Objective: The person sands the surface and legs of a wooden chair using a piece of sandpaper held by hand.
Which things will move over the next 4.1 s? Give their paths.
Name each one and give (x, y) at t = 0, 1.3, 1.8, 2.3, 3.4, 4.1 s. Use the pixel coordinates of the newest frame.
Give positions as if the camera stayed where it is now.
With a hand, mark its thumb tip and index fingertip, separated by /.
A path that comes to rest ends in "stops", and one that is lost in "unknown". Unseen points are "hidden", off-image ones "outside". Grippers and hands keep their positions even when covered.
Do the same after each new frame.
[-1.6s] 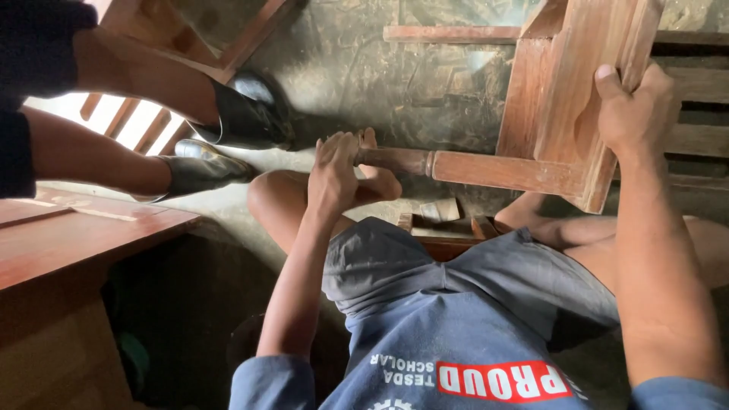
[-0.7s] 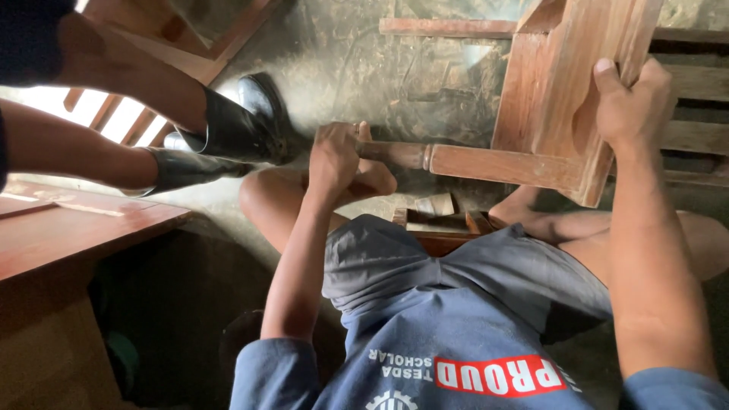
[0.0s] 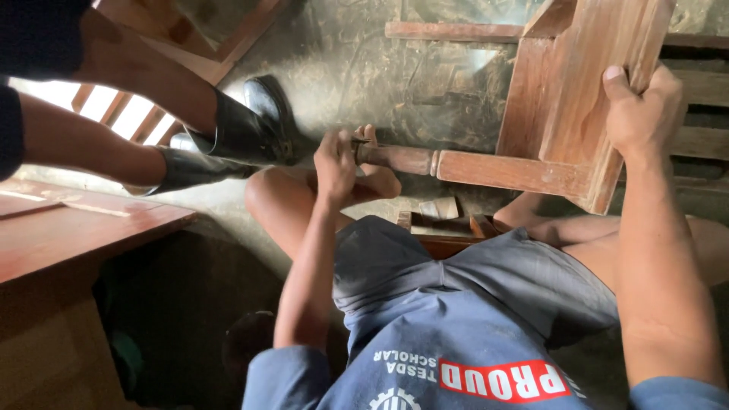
wooden chair with turned legs and slatted back: (581, 80) (574, 89) (576, 89) (571, 87) (576, 89) (571, 95)
left hand: (343, 132)/(347, 149) (345, 157)/(351, 153) (379, 166)/(393, 144) (417, 185)/(421, 152) (407, 146)/(408, 169) (484, 185)/(485, 152)

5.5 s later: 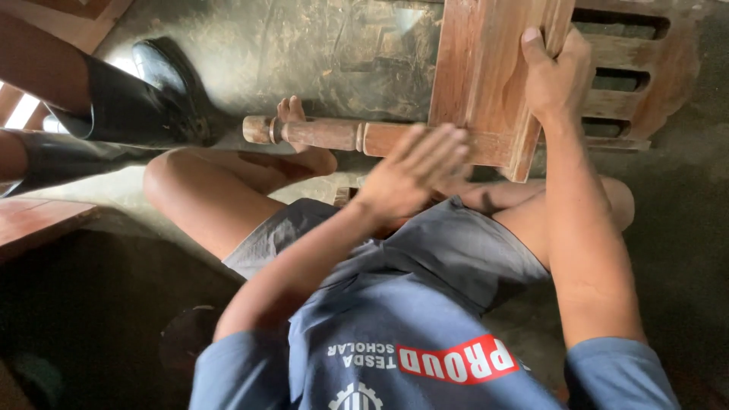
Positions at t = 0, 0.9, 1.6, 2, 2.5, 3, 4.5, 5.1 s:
wooden chair with turned legs and slatted back: (501, 63) (496, 64) (497, 60) (497, 60) (493, 61) (486, 68) (488, 53) (490, 59)
left hand: (429, 178)/(469, 150) (490, 185)/(504, 140) (497, 174)/(505, 128) (486, 176)/(501, 140) (492, 172)/(501, 130) (458, 163)/(492, 137) (518, 183)/(503, 85) (506, 103)/(511, 38)
right hand: (532, 32)/(540, 55) (551, 19)/(541, 62) (559, 13)/(539, 57) (553, 11)/(534, 59) (554, 9)/(524, 52) (543, 13)/(534, 66) (570, 15)/(548, 66) (556, 26)/(535, 73)

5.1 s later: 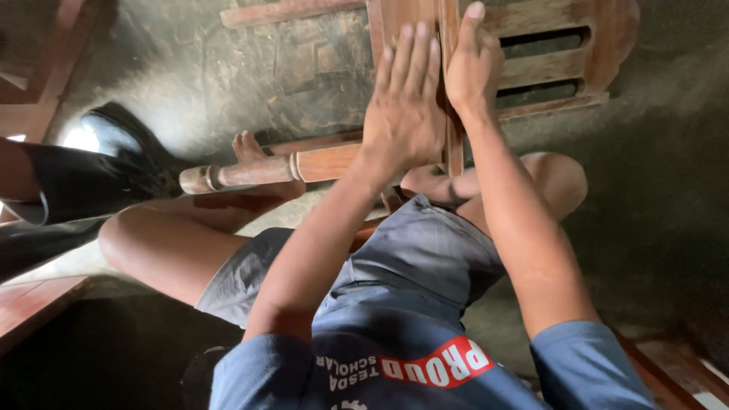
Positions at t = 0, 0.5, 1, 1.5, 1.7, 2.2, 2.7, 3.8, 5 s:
wooden chair with turned legs and slatted back: (421, 63) (416, 59) (421, 74) (422, 70) (420, 65) (415, 58) (414, 49) (419, 42) (411, 52)
gray piece of sandpaper: (401, 43) hidden hidden hidden hidden (407, 7) hidden hidden hidden
left hand: (446, 103)/(434, 39) (425, 147)/(438, 97) (427, 46)/(426, 0) (434, 42)/outside (428, 46)/outside (420, 64)/(426, 10) outside (422, 13)/outside (414, 28)/outside
right hand: (474, 18)/(470, 65) (477, 10)/(473, 61) (470, 17)/(467, 67) (473, 16)/(466, 68) (474, 14)/(467, 65) (472, 8)/(464, 62) (473, 9)/(458, 65) (473, 6)/(462, 62) (471, 15)/(436, 56)

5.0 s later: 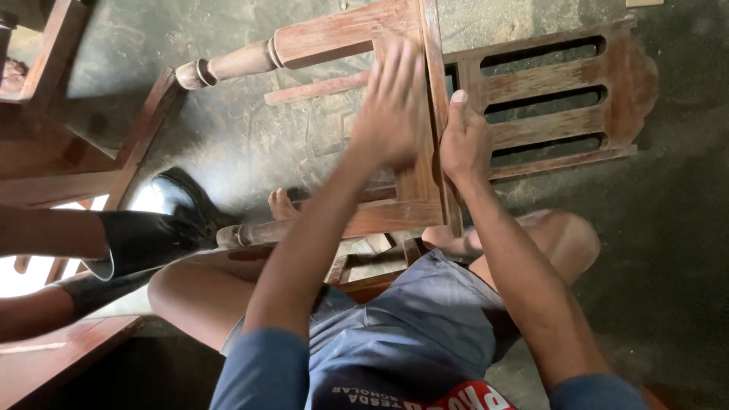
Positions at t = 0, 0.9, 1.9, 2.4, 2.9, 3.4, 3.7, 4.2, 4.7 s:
wooden chair with turned legs and slatted back: (416, 128) (410, 120) (399, 144) (415, 128) (409, 135) (411, 132) stops
gray piece of sandpaper: hidden hidden (403, 171) (410, 181) (384, 79) (384, 74) (390, 98) (398, 137) (406, 175)
left hand: (416, 110)/(422, 55) (419, 174)/(419, 129) (399, 194)/(399, 183) (343, 193)/(336, 181) (325, 203)/(323, 212) (326, 203)/(320, 216) (329, 203)/(322, 218) (330, 204)/(324, 209) (329, 204)/(323, 210)
right hand: (466, 97)/(440, 129) (460, 97)/(438, 116) (469, 174)/(477, 149) (368, 234)/(398, 188) (331, 139)/(371, 76) (340, 124)/(381, 70) (348, 161)/(383, 107) (351, 179)/(387, 129) (362, 225)/(392, 173)

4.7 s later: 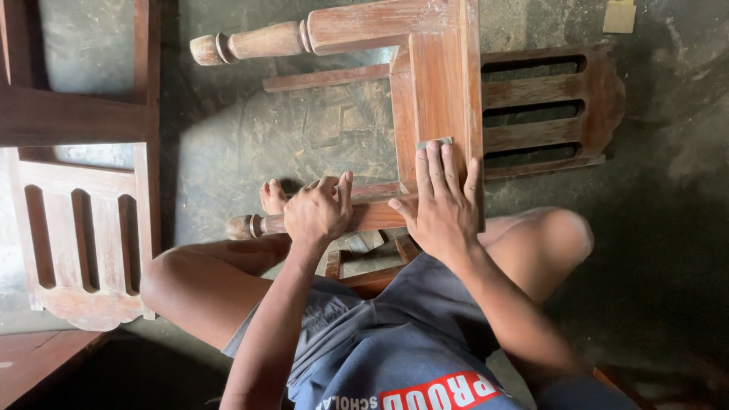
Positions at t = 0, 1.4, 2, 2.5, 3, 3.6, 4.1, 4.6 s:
gray piece of sandpaper: (435, 151) hidden (445, 178) (433, 219) (529, 206) (476, 137) (480, 129) (492, 154)
left hand: (349, 180)/(336, 188) (348, 169)/(336, 187) (347, 168)/(336, 186) (346, 166)/(335, 184) (344, 160)/(335, 179) stops
right hand: (387, 201)/(419, 150) (388, 125)/(424, 73) (410, 210)/(428, 185) (430, 239)/(428, 226) (507, 232)/(523, 213) (450, 160)/(470, 135) (474, 132)/(478, 126) (477, 143)/(474, 156)

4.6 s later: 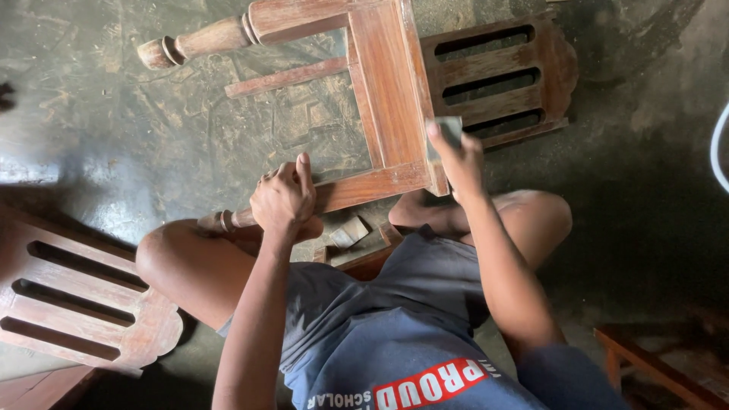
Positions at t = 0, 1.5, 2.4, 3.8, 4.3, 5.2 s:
gray piece of sandpaper: (445, 136) (438, 139) (443, 132) (417, 47) outside outside
right hand: (428, 126)/(431, 140) (410, 140)/(426, 150) (425, 132)/(431, 154) (388, 40)/(402, 81) outside/(406, 18) outside

